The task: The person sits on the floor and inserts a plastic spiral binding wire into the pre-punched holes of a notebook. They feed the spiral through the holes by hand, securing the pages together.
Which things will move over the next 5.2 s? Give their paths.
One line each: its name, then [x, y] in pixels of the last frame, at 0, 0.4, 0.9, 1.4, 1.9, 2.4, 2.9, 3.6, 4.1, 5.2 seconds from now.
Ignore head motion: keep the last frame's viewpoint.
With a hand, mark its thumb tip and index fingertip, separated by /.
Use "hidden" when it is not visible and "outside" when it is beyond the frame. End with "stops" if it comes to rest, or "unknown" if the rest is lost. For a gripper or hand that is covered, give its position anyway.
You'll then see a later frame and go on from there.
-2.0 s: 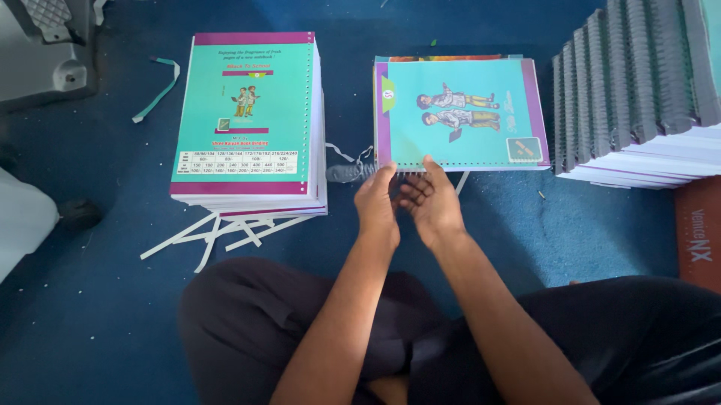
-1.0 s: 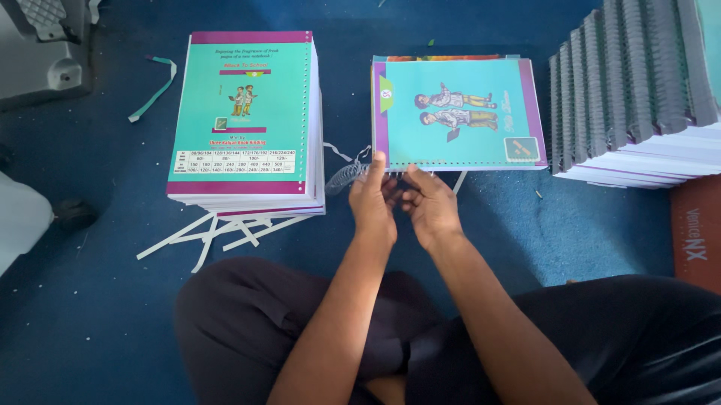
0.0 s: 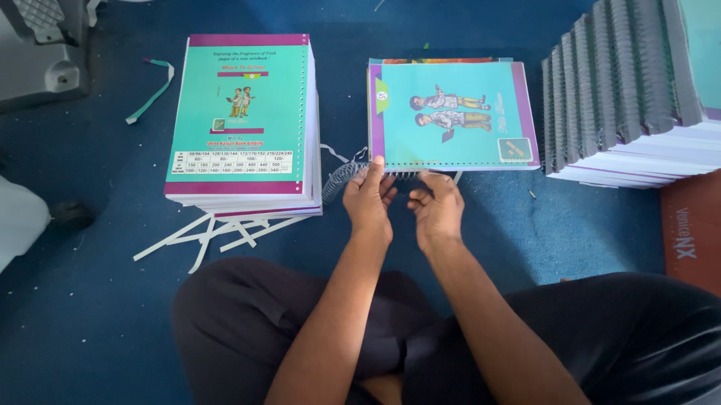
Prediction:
left hand: [378, 159]/[378, 168] [380, 162]/[378, 162] [385, 170]/[373, 164] [370, 168]/[367, 164] [379, 159]/[368, 168] [380, 167]/[362, 162] [384, 173]/[364, 163] [382, 163]/[366, 164] [378, 160]/[377, 167] [384, 159]/[380, 165]
right hand: [427, 173]/[428, 175] [430, 167]/[430, 173] [439, 159]/[418, 179] [420, 166]/[424, 164] [412, 170]/[416, 156] [418, 165]/[414, 166] [422, 160]/[413, 177] [428, 163]/[423, 170] [433, 172]/[432, 173] [417, 169]/[424, 157]

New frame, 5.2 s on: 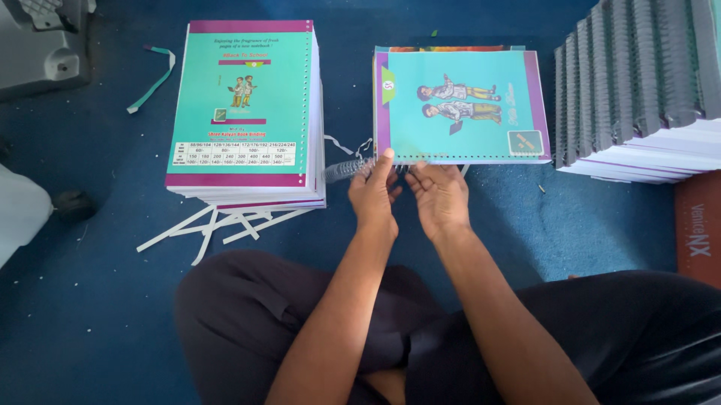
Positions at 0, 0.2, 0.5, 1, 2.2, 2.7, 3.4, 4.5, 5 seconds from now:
right hand: [423, 163]/[429, 151] [428, 154]/[431, 161] [427, 158]/[423, 154] [426, 154]/[420, 162] [427, 156]/[419, 166] [441, 167]/[439, 166] [445, 157]/[443, 168] [434, 165]/[434, 154] [445, 151]/[429, 164]

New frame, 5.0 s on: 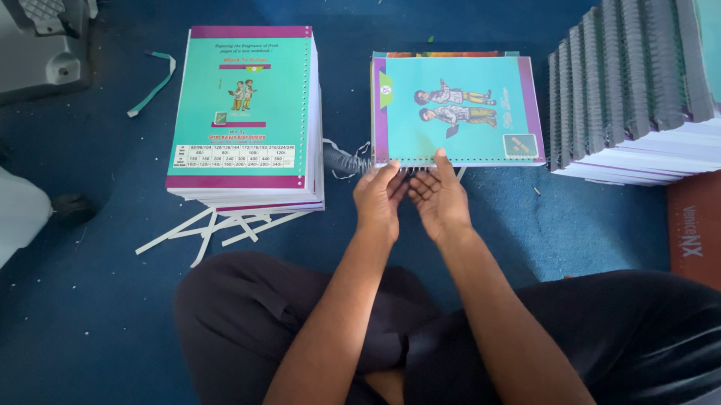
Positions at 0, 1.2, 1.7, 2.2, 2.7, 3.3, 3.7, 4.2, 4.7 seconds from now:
left hand: [394, 162]/[391, 162] [377, 157]/[388, 163] [391, 157]/[396, 168] [388, 156]/[394, 169] [388, 158]/[395, 170] [383, 159]/[396, 158] [390, 155]/[398, 163] [391, 163]/[390, 165] [384, 159]/[388, 155]
right hand: [442, 152]/[427, 165] [426, 162]/[426, 162] [443, 159]/[437, 161] [447, 169]/[445, 169] [448, 165]/[447, 165] [450, 153]/[433, 174] [437, 161]/[426, 156] [440, 155]/[424, 169] [434, 159]/[433, 163]

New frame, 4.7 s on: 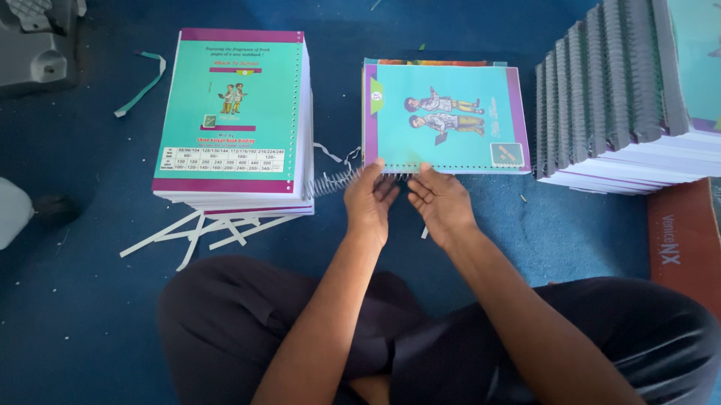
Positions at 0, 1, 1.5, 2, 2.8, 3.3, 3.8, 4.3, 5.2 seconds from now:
left hand: [376, 164]/[379, 160] [384, 166]/[382, 172] [384, 169]/[383, 164] [371, 159]/[376, 165] [384, 159]/[387, 170] [385, 160]/[388, 167] [389, 177]/[386, 163] [389, 163]/[390, 169] [381, 166]/[382, 166]
right hand: [425, 165]/[424, 169] [425, 167]/[417, 168] [428, 162]/[421, 171] [419, 167]/[414, 177] [442, 175]/[439, 178] [442, 170]/[437, 175] [443, 163]/[428, 179] [438, 164]/[424, 172] [432, 163]/[423, 170]

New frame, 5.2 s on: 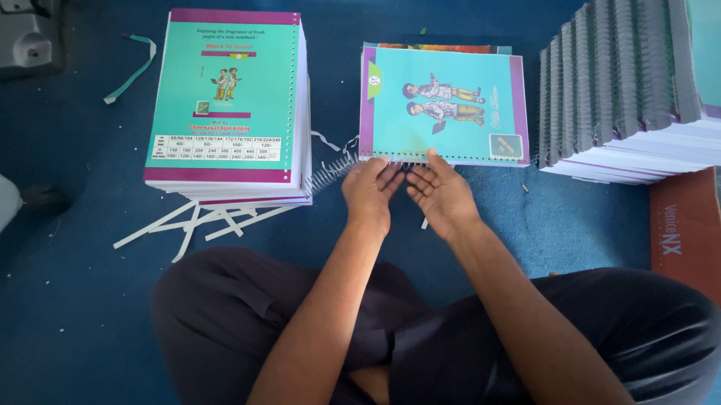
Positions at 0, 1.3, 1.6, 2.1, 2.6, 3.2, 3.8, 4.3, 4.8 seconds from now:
right hand: [432, 153]/[422, 160] [422, 165]/[425, 158] [425, 153]/[420, 165] [438, 171]/[438, 167] [443, 166]/[443, 163] [446, 161]/[438, 166] [454, 157]/[431, 162] [452, 149]/[428, 169] [450, 150]/[434, 165]

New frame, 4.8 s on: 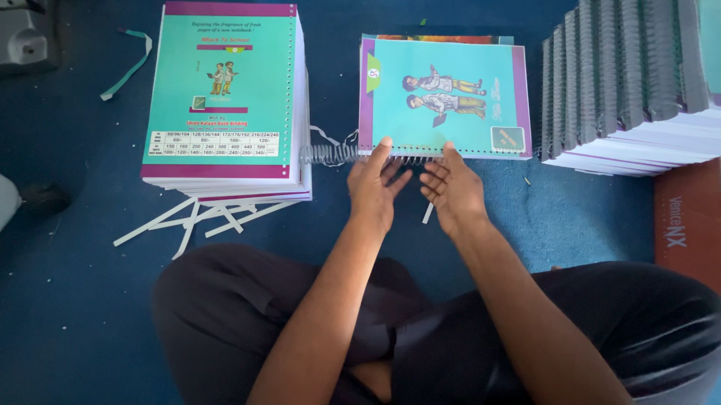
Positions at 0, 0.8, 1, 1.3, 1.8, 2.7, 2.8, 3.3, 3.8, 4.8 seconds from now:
left hand: [385, 145]/[385, 146] [389, 151]/[386, 147] [386, 146]/[385, 154] [375, 148]/[378, 144] [374, 143]/[384, 151] [373, 144]/[376, 145] [374, 144]/[379, 148] [368, 139]/[377, 155] [375, 140]/[382, 146] [382, 145]/[383, 144]
right hand: [451, 145]/[434, 161] [444, 145]/[428, 160] [432, 153]/[426, 147] [430, 148]/[430, 154] [424, 157]/[430, 144] [430, 148]/[423, 160] [430, 149]/[423, 157] [447, 157]/[446, 159] [455, 147]/[447, 157] [442, 150]/[434, 150]

